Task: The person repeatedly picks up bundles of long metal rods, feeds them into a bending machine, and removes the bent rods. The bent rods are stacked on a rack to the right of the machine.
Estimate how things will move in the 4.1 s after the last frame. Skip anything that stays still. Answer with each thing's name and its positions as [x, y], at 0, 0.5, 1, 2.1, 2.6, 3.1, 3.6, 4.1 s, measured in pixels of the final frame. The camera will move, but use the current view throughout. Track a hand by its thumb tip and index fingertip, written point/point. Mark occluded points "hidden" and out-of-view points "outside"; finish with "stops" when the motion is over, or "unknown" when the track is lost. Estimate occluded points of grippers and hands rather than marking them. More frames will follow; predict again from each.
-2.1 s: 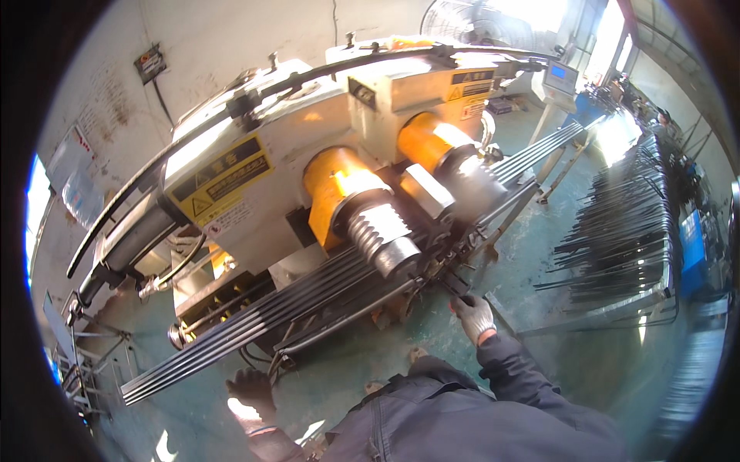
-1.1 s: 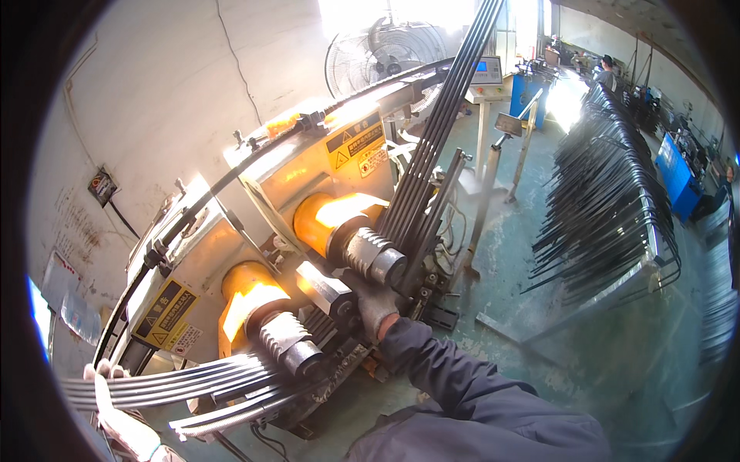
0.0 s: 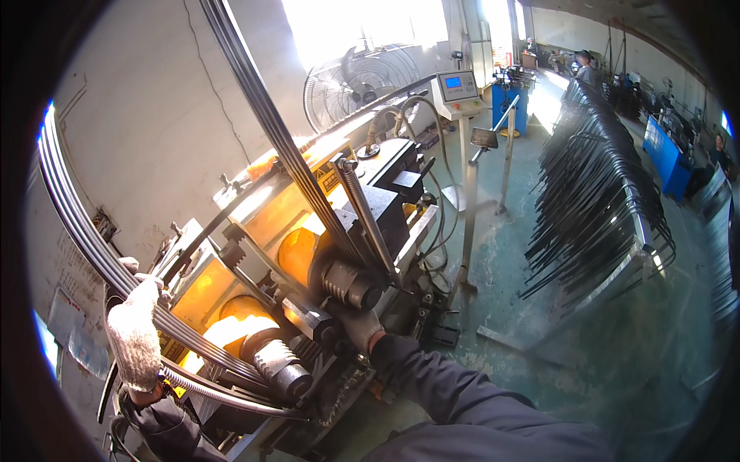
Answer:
bundle of long dark metal rods: [343, 331] [341, 330] [338, 331] [338, 344] [340, 345] [418, 378] [654, 264] [606, 205]
left hand: [146, 284]/[155, 287] [145, 286]/[140, 274] [143, 284]/[148, 283] [130, 311]/[125, 292] [128, 312]/[123, 295] unknown
right hand: [327, 307]/[326, 302] [329, 306]/[328, 307] [327, 305]/[326, 304] [342, 328]/[335, 315] [340, 327]/[332, 319] [432, 343]/[429, 340] [660, 263]/[661, 259] [637, 195]/[634, 175]

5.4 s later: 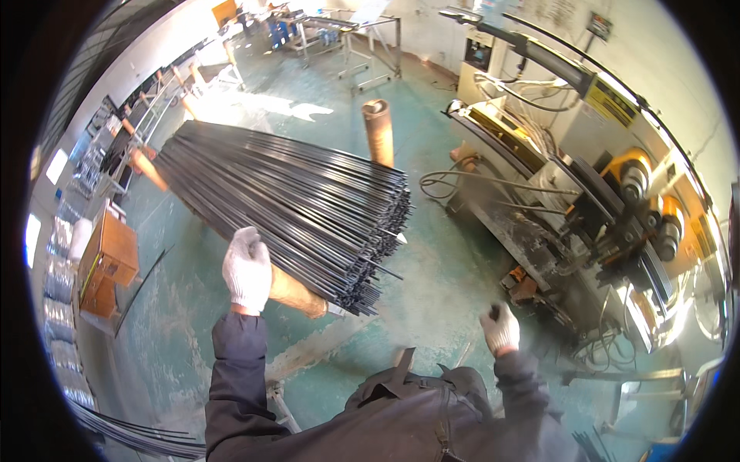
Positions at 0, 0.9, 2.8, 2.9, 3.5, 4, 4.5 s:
bundle of long dark metal rods: hidden [286, 188] [532, 262] [541, 253] [587, 259] [590, 261] [593, 260]
left hand: [264, 240]/[262, 230] [256, 253]/[253, 252] [522, 116]/[526, 121] [547, 118]/[549, 123] [513, 118]/[523, 121] [546, 132]/[549, 136] [525, 128]/[530, 131]
right hand: [483, 319]/[491, 310] [351, 218]/[361, 208] [623, 311]/[625, 297] [621, 291]/[622, 286] [639, 249]/[637, 244] [635, 247]/[625, 245] [638, 248]/[628, 245]

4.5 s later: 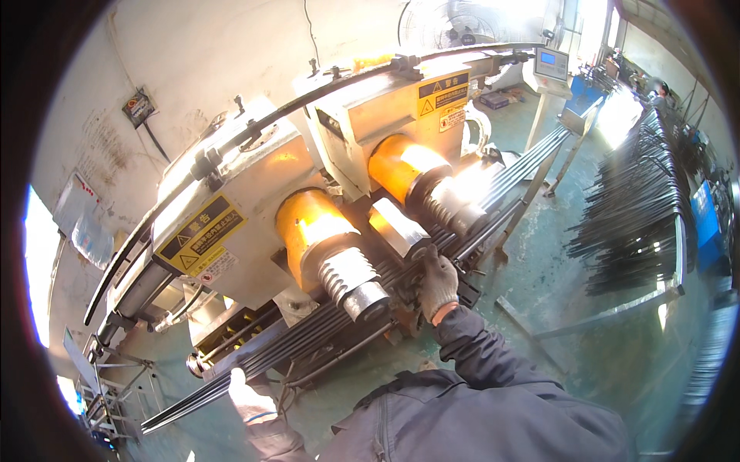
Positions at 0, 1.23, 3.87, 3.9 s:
bundle of long dark metal rods: [405, 273] [443, 241] [405, 255] [405, 255]
left hand: [237, 372]/[240, 363] [187, 409]/[193, 404] [263, 392]/[256, 378] [254, 393]/[251, 379]
right hand: [430, 245]/[419, 260] [475, 324]/[476, 335] [467, 359]/[470, 362] [466, 356]/[469, 359]

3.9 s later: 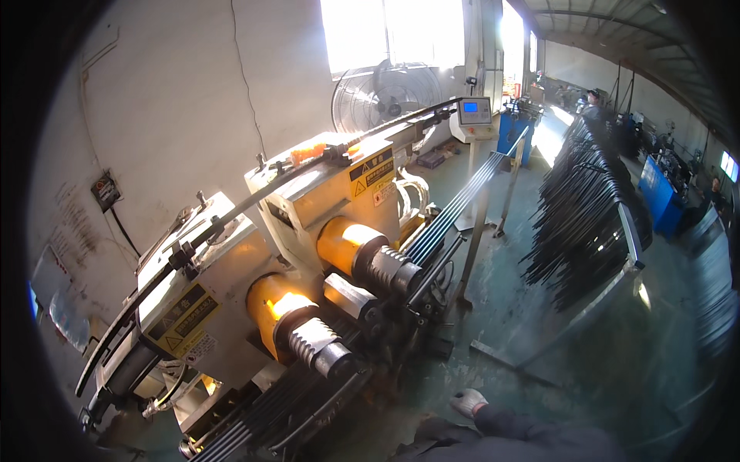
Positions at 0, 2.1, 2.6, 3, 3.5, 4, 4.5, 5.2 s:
bundle of long dark metal rods: [367, 322] [388, 302] [390, 297] [390, 297] [376, 316] [365, 334] [360, 336] [361, 345]
left hand: outside/[247, 455] [238, 235]/[232, 235] [238, 236]/[232, 240] [234, 233]/[229, 234] [219, 261]/[213, 256] [200, 252]/[188, 247] [171, 222]/[176, 227] [175, 251]/[173, 243]
right hand: [448, 399]/[453, 401] [361, 306]/[357, 295] [361, 303]/[356, 297] [361, 303]/[354, 299] [366, 310]/[359, 309] stops

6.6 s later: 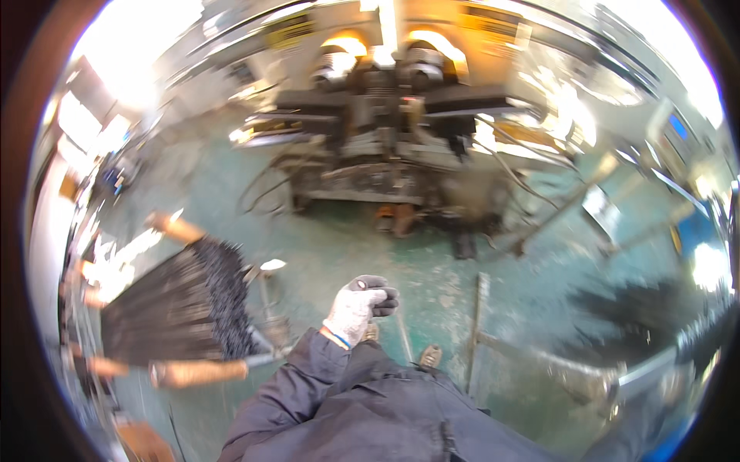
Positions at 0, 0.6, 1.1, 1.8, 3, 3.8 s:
bundle of long dark metal rods: hidden hidden hidden [155, 307] [248, 281] [307, 142]
left hand: [377, 292]/[379, 282] [161, 342]/[157, 337] [155, 357]/[151, 354] [155, 357]/[152, 356] [188, 262]/[190, 262] [183, 144]/[187, 146]
right hand: [651, 348]/[654, 352] [377, 295]/[384, 286] [202, 296]/[199, 272] [205, 297]/[209, 284] [432, 278]/[432, 277] [430, 146]/[431, 146]

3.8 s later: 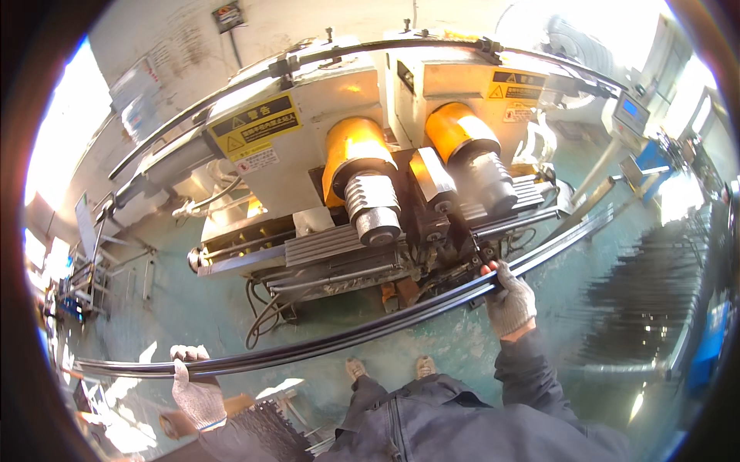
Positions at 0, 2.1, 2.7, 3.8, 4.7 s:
bundle of long dark metal rods: [387, 325] [433, 235] [467, 211] [403, 210] [449, 206]
left hand: [176, 362]/[178, 355] [248, 259]/[261, 253] [169, 289]/[177, 281] [133, 293]/[138, 285] [183, 328]/[191, 319]
right hand: [506, 266]/[499, 262] [459, 249]/[463, 242] [466, 318]/[462, 325] [432, 342]/[431, 346] [417, 317]/[424, 321]

